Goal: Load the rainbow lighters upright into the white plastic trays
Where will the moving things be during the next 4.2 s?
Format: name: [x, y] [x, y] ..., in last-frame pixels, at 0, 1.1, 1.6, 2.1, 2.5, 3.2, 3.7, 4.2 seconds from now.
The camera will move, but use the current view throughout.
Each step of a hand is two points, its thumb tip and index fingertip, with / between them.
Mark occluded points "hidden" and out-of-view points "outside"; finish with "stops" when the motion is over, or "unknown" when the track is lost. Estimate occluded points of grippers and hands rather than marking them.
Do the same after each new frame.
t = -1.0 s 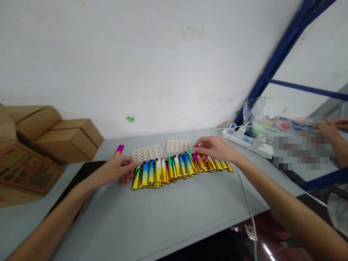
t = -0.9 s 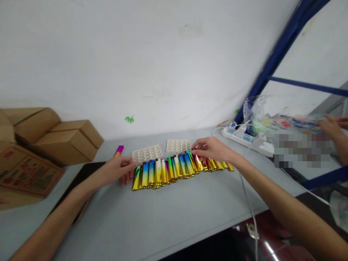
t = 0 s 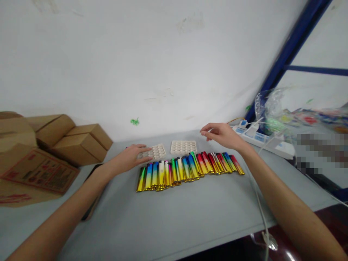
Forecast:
white plastic tray: [153, 153] [178, 211] [180, 210] [179, 210] [179, 211] [178, 210] [178, 210] [177, 203]
blue and gold lighter: hidden [194, 167] [195, 164] [195, 178] [191, 192] [197, 224] [197, 204] [197, 203]
left hand: [152, 157]/[152, 151] [171, 228]/[172, 208] [169, 228]/[167, 212] [170, 228]/[170, 210] [170, 228]/[171, 210] [168, 226]/[170, 212] [169, 228]/[170, 210] [168, 219]/[166, 204]
right hand: [201, 134]/[201, 135] [198, 188]/[183, 158] [199, 183]/[185, 156] [200, 174]/[185, 167] [190, 204]/[177, 191] [177, 241]/[191, 244] [183, 203]/[198, 215] [183, 203]/[196, 214]

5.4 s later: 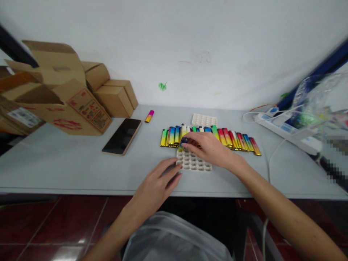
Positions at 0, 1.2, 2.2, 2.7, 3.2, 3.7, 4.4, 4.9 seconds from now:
silver and gold lighter: hidden [202, 132] [213, 143] [216, 146] [214, 147] [205, 139] [184, 148] [181, 148]
right hand: [182, 145]/[181, 141] [200, 144]/[197, 122] [210, 139]/[209, 141] [204, 142]/[218, 156] [203, 145]/[217, 158] [204, 145]/[204, 149] [184, 148]/[183, 143] [181, 151]/[178, 143]

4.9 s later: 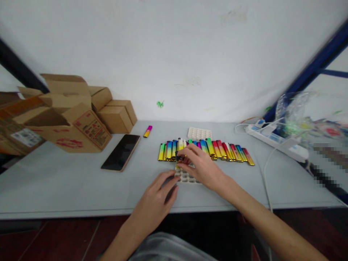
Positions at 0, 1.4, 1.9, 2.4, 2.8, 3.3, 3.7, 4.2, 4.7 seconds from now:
green and gold lighter: hidden [202, 150] [205, 158] [212, 156] [212, 158] [208, 150] [183, 164] [180, 164] [179, 166]
right hand: [179, 164]/[176, 157] [202, 157]/[200, 133] [202, 160]/[200, 152] [202, 154]/[213, 168] [202, 154]/[212, 169] [203, 154]/[200, 157] [185, 166]/[184, 162] [182, 167]/[184, 163] [181, 170]/[185, 163]

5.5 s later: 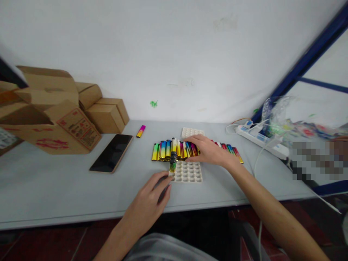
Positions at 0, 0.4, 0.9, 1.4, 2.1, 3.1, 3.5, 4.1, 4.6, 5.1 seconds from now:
blue and gold lighter: hidden [196, 145] [199, 152] [208, 155] [207, 158] [176, 167] [175, 169] stops
blue and gold lighter: hidden [196, 144] [196, 144] [196, 144] [196, 144] [196, 144] [196, 144] [195, 144] [201, 144] [206, 160]
left hand: [169, 187]/[175, 178] [169, 187]/[175, 178] [168, 187]/[176, 178] [169, 188]/[175, 179] [169, 188]/[175, 179] [167, 187]/[173, 184] [167, 186]/[174, 184] [167, 186]/[174, 183] [167, 187]/[173, 184] [169, 186]/[173, 164]
right hand: [186, 161]/[182, 142] [205, 140]/[200, 131] [195, 152]/[194, 155] [197, 151]/[207, 165] [197, 156]/[205, 167] [176, 171]/[176, 163] [174, 174]/[175, 165] [194, 155]/[190, 136] [198, 151]/[196, 137] [204, 162]/[201, 145]

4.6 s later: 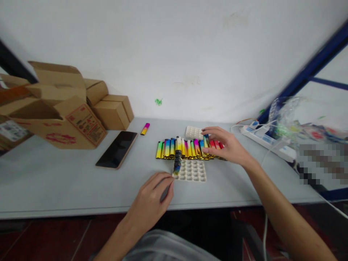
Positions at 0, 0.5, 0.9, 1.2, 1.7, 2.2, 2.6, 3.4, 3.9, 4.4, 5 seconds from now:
blue and gold lighter: [207, 143] [212, 160] [211, 157] [215, 150] [216, 154] [212, 147] [186, 174] [180, 171] [179, 172] stops
left hand: [170, 185]/[177, 182] [172, 184]/[177, 163] [172, 184]/[175, 164] [170, 186]/[176, 177] [171, 186]/[177, 182] [172, 187]/[180, 183] [170, 185]/[176, 187] [170, 185]/[176, 187] [170, 186]/[175, 187] [172, 186]/[176, 185] [172, 186]/[178, 184]
right hand: [203, 150]/[200, 136] [209, 162]/[206, 144] [208, 156]/[206, 159] [208, 148]/[210, 161] [205, 150]/[211, 163] [207, 150]/[203, 151] [186, 178]/[183, 170] [182, 178]/[177, 170] [180, 178]/[175, 171] [201, 155]/[199, 151] [195, 157]/[191, 136]

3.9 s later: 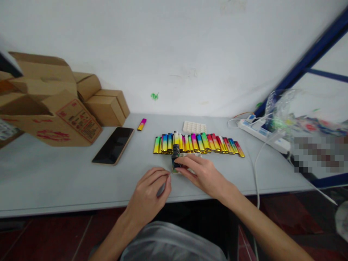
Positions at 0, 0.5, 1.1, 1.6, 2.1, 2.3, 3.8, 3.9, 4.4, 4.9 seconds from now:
magenta and gold lighter: [195, 141] [195, 141] [195, 139] [206, 149] [209, 147] [216, 147] [183, 147] [183, 147] [182, 148] [181, 150]
right hand: [178, 171]/[173, 165] [198, 149]/[196, 145] [192, 151]/[188, 130] [204, 148]/[200, 139] [205, 149]/[203, 147] [206, 145]/[213, 159] [180, 147]/[180, 145] [180, 147]/[180, 146] [180, 150]/[178, 147] [191, 151]/[188, 139]

